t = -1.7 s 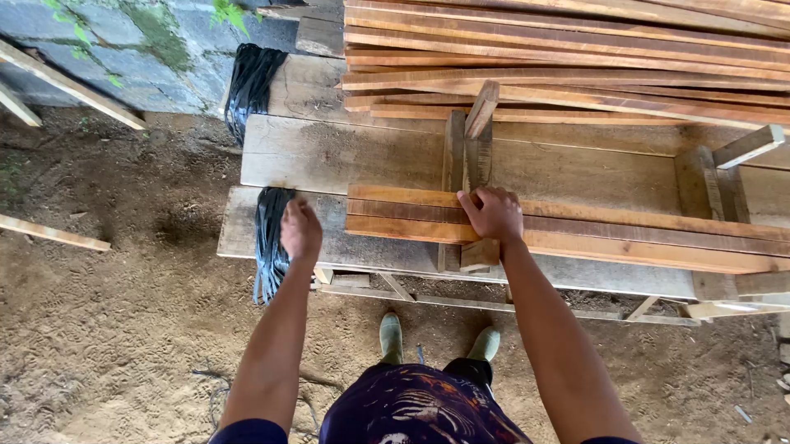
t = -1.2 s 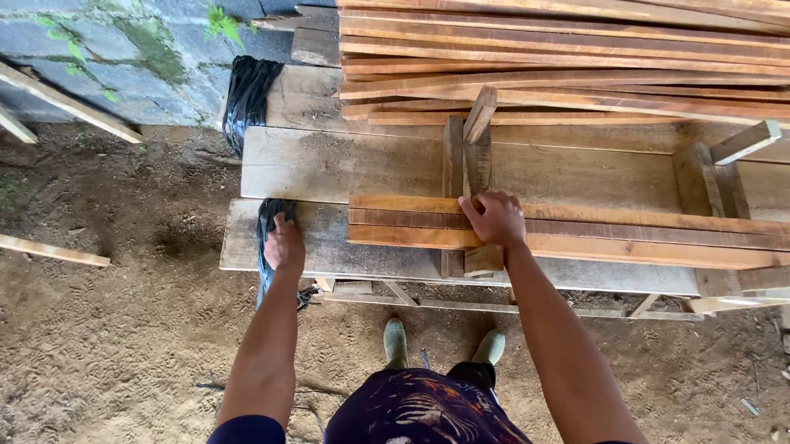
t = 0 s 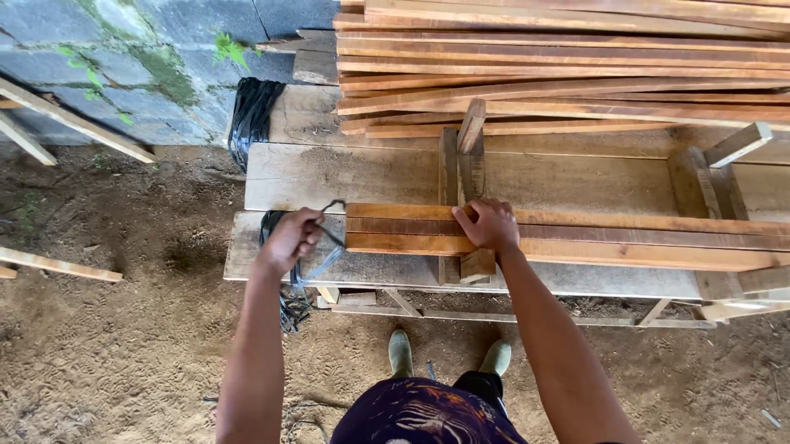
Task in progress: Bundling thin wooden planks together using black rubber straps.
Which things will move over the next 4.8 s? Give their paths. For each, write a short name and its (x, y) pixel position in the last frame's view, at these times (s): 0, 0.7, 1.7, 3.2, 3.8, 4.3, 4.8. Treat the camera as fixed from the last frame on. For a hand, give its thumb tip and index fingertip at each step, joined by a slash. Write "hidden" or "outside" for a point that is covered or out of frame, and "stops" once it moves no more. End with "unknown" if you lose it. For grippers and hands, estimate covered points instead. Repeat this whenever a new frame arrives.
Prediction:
black rubber strap: (323, 234) (481, 214) (600, 227) (522, 199) (524, 207) (514, 204) (521, 215)
left hand: (320, 209)/(318, 222) (481, 191)/(478, 214) (570, 218)/(572, 233) (571, 234)/(554, 222) (560, 308)/(562, 300) (523, 279)/(520, 265) (505, 283)/(507, 270)
right hand: (455, 212)/(468, 213) (495, 220)/(483, 210) (630, 254)/(629, 215) (535, 205)/(534, 201) (539, 205)/(535, 211) (537, 208)/(537, 215) (537, 212)/(530, 217)

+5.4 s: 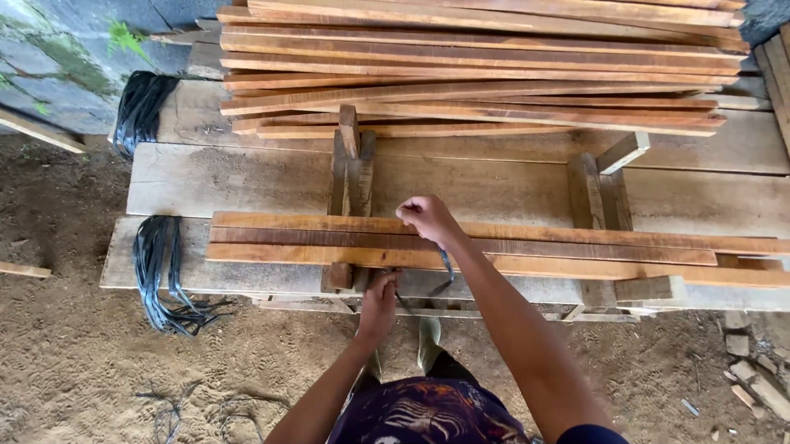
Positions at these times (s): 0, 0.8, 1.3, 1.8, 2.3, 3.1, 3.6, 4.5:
black rubber strap: (434, 257) (418, 251) (399, 225) (397, 223) (398, 219) (397, 221) (401, 226) (387, 243)
left hand: (392, 286)/(403, 281) (397, 292)/(403, 289) (395, 257)/(401, 251) (396, 198)/(393, 213) (405, 197)/(407, 191) (404, 197)/(404, 195) (416, 218)/(403, 208) (400, 211)/(402, 211)
right hand: (401, 215)/(400, 213) (419, 233)/(406, 221) (395, 223)/(392, 237) (398, 207)/(395, 206) (407, 209)/(395, 212) (408, 203)/(406, 199) (418, 196)/(411, 197) (405, 207)/(402, 209)

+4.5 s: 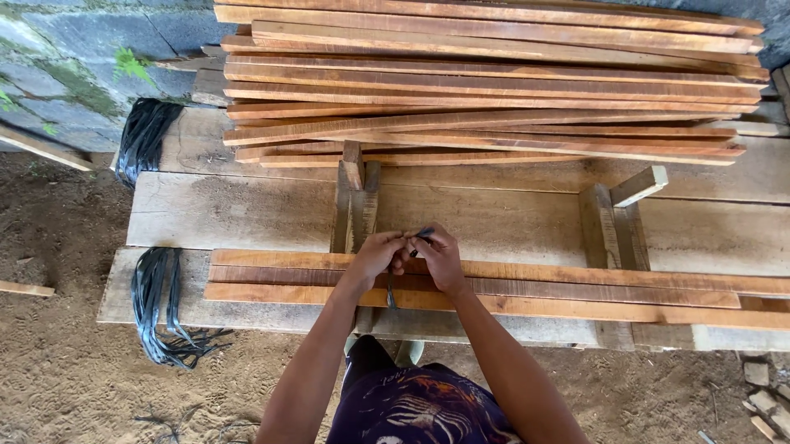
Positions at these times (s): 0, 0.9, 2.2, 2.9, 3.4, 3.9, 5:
black rubber strap: (393, 274) (400, 255) (399, 263) (401, 268) (394, 267) (391, 266) (390, 278)
left hand: (406, 240)/(407, 239) (376, 238)/(375, 248) (375, 246)/(380, 252) (391, 246)/(394, 252) (380, 234)/(387, 248) (377, 232)/(378, 252) (370, 244)/(383, 244)
right hand: (411, 238)/(409, 241) (420, 227)/(420, 227) (418, 210)/(408, 219) (420, 220)/(413, 227) (402, 211)/(398, 225) (411, 201)/(415, 215) (395, 225)/(395, 238)

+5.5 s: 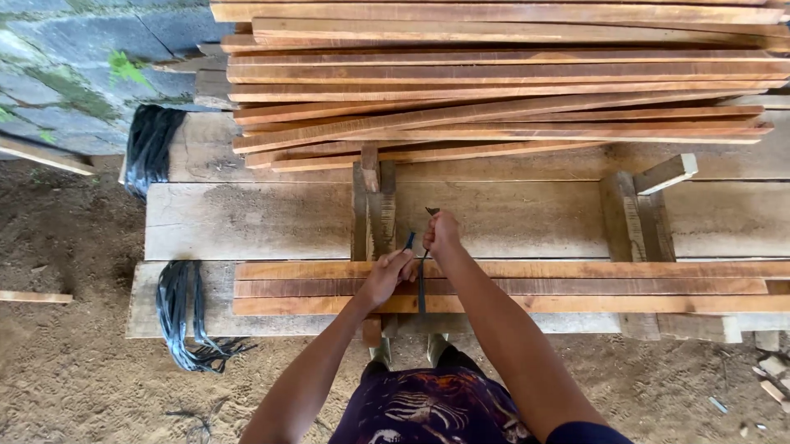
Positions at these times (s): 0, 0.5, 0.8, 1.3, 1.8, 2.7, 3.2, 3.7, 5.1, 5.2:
black rubber strap: (421, 274) (423, 284) (423, 280) (418, 274) (422, 277) (421, 286) (420, 283) (419, 276) (417, 258) (417, 258)
left hand: (414, 244)/(409, 275) (410, 249)/(406, 277) (403, 252)/(416, 260) (411, 238)/(409, 266) (415, 247)/(406, 272) (414, 254)/(401, 275) (411, 245)/(398, 269) (405, 237)/(403, 255) (396, 229)/(410, 229) (397, 229)/(411, 227)
right hand: (436, 215)/(441, 224) (410, 224)/(413, 235) (421, 220)/(419, 226) (433, 203)/(424, 215) (405, 215)/(407, 230) (419, 205)/(420, 227) (404, 231)/(413, 242) (423, 218)/(430, 205) (421, 273)/(422, 271) (420, 271)/(421, 270)

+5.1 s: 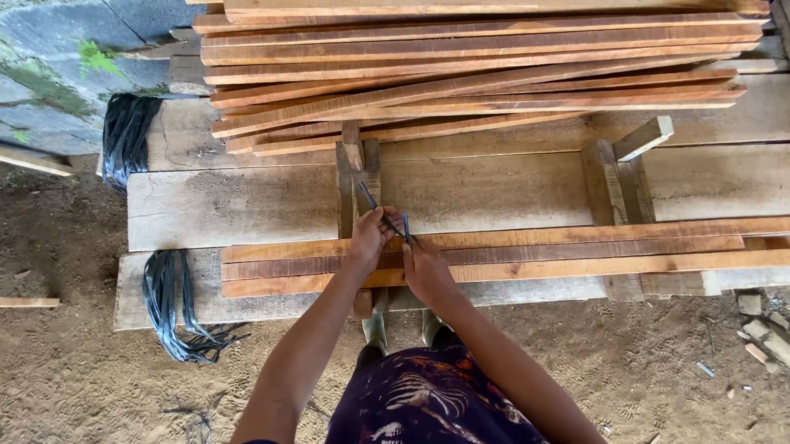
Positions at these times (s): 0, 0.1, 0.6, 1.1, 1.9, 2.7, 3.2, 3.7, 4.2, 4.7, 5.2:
black rubber strap: (401, 234) (401, 234) (398, 235) (402, 228) (401, 231) (407, 248) (404, 244) (405, 245) (406, 252) (407, 261) (407, 260)
left hand: (379, 208)/(393, 207) (380, 207)/(394, 205) (375, 243)/(384, 206) (399, 232)/(402, 235) (401, 222)/(401, 232) (409, 239)/(402, 232) (411, 237)/(404, 238) (407, 238)/(402, 235) (407, 236)/(404, 235) (402, 242)/(401, 232) (402, 234)/(385, 230)
right hand: (405, 247)/(407, 247) (404, 246)/(406, 246) (402, 247)/(407, 254) (402, 245)/(405, 247) (402, 247)/(403, 246) (408, 214)/(418, 243) (391, 197)/(388, 215) (408, 247)/(407, 216) (406, 243)/(403, 225) stops

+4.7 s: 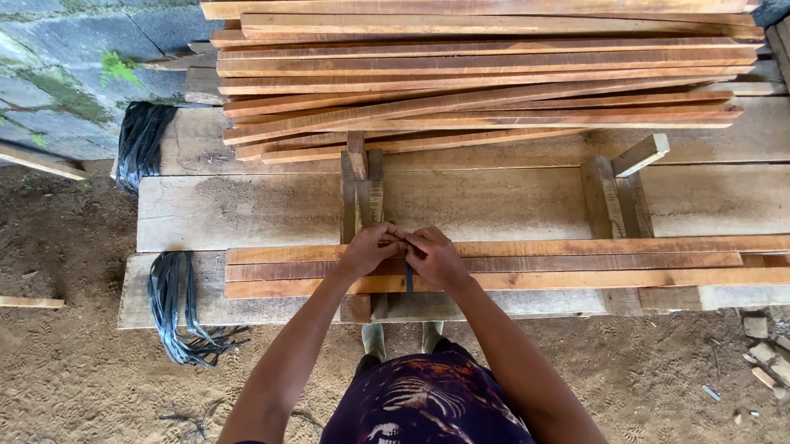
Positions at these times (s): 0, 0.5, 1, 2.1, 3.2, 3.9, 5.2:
black rubber strap: (409, 266) (409, 265) (410, 257) (410, 257) (406, 256) (404, 261) (416, 243)
left hand: (404, 247)/(404, 238) (404, 239)/(388, 236) (400, 238)/(386, 235) (403, 241)/(398, 239) (399, 244)/(392, 246) (399, 243)/(391, 257) (304, 206)/(348, 194)
right hand: (406, 248)/(402, 237) (406, 242)/(404, 236) (408, 243)/(409, 245) (412, 240)/(413, 240) (417, 215)/(420, 233) (410, 228)/(415, 228) (466, 193)/(437, 191)

